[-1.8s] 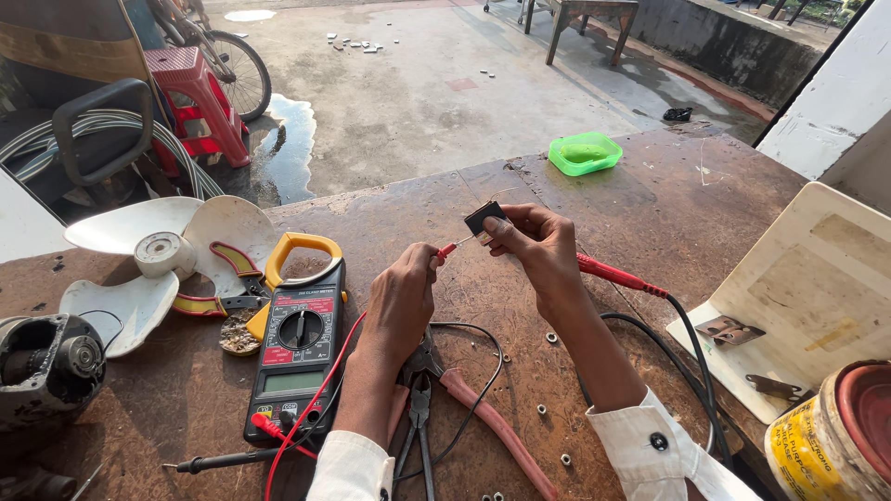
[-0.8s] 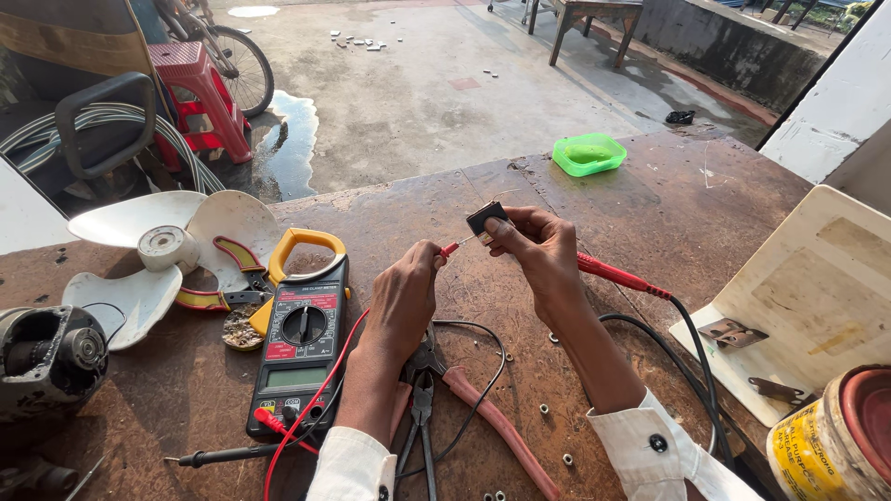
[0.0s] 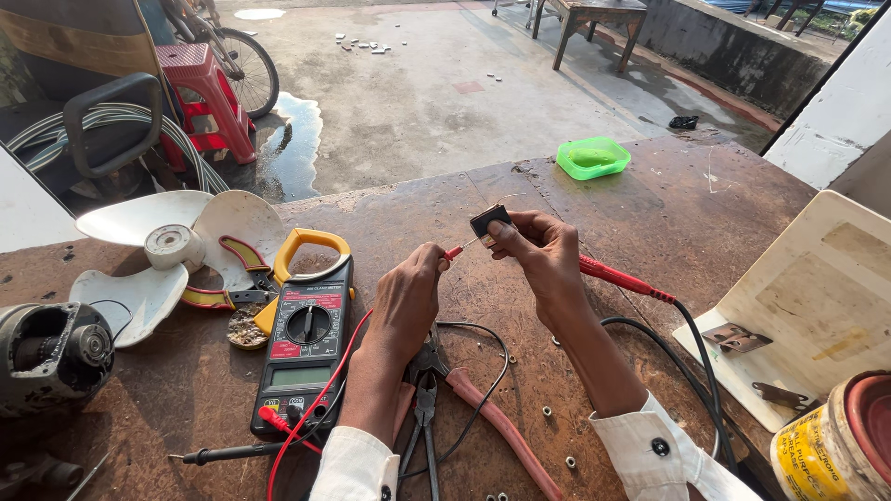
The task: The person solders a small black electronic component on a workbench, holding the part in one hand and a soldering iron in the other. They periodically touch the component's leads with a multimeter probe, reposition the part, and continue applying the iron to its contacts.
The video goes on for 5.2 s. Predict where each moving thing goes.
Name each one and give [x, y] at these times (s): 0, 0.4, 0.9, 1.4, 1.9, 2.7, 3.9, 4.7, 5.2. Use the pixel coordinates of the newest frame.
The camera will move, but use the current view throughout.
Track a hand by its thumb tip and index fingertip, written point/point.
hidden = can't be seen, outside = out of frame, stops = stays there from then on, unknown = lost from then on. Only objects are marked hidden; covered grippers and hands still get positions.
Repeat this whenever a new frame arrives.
small black box-shaped component: [490, 221] [500, 214] [489, 221] [491, 221] [494, 220] [489, 220] [490, 220] [492, 222] [509, 216]
right hand: [493, 226]/[496, 220] [504, 219]/[506, 212] [495, 225]/[496, 219] [495, 227]/[498, 220] [498, 226]/[501, 216] [498, 225]/[500, 210] [498, 227]/[497, 216] [497, 230]/[500, 215] [512, 219]/[515, 212]

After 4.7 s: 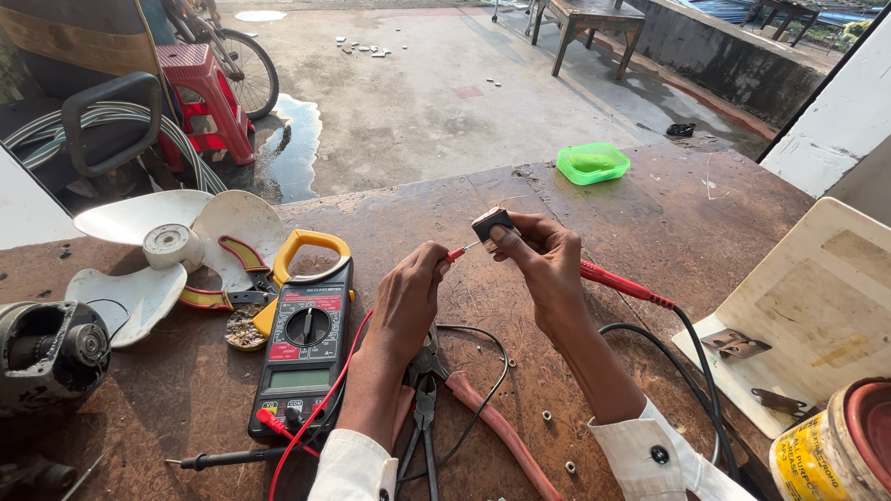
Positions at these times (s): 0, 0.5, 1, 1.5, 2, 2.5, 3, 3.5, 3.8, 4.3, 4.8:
small black box-shaped component: [491, 225] [509, 220] [496, 227] [495, 228] [495, 228] [496, 226] [462, 271] [485, 223] stops
red multimeter probe: [452, 256] [446, 251] [451, 253] [453, 257] [455, 258] [454, 256] [431, 239] [443, 250] [444, 251] stops
left hand: [446, 262]/[441, 261] [437, 260]/[432, 260] [438, 260]/[440, 261] [447, 259]/[439, 266] [450, 257]/[439, 267] [447, 257]/[439, 264] [425, 243]/[423, 250] [435, 257]/[430, 251] [439, 258]/[430, 254] [446, 260]/[436, 258] [447, 260]/[438, 259]
right hand: [497, 234]/[500, 219] [512, 223]/[515, 216] [501, 228]/[501, 224] [501, 226]/[501, 224] [498, 230]/[501, 223] [502, 226]/[504, 219] [458, 282]/[473, 256] [492, 229]/[501, 210] [487, 229]/[492, 214] [496, 228]/[485, 220] [499, 231]/[494, 216]

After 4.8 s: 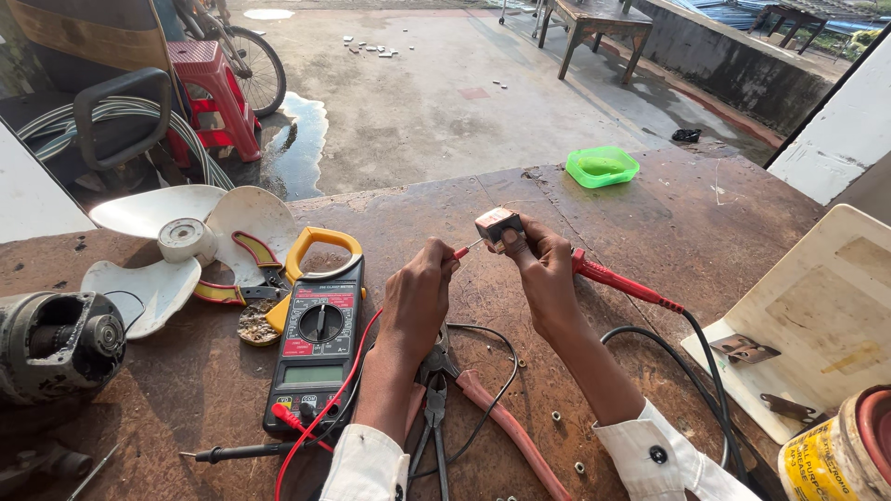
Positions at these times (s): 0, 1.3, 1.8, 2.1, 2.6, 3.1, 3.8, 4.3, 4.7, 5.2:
small black box-shaped component: [498, 225] [501, 226] [484, 273] stops
red multimeter probe: [458, 255] [459, 254] [447, 253] [440, 247] [436, 250] [420, 247] [414, 239] [421, 236] stops
red-handled soldering iron: [586, 269] [586, 269] [586, 269] [583, 265] [578, 258] [556, 242] [553, 220] [547, 227] stops
left hand: [455, 260]/[445, 259] [455, 259]/[446, 258] [449, 258]/[438, 250] [438, 257]/[432, 244] [431, 261]/[425, 251] [420, 257]/[412, 250] [416, 248]/[406, 244] [420, 247]/[413, 240] stops
right hand: [506, 232]/[502, 218] [508, 228]/[502, 214] [475, 284]/[494, 252] [584, 271]/[600, 237] [575, 274]/[587, 261] [559, 251]/[565, 228] [557, 234]/[557, 206] [557, 240]/[551, 213] stops

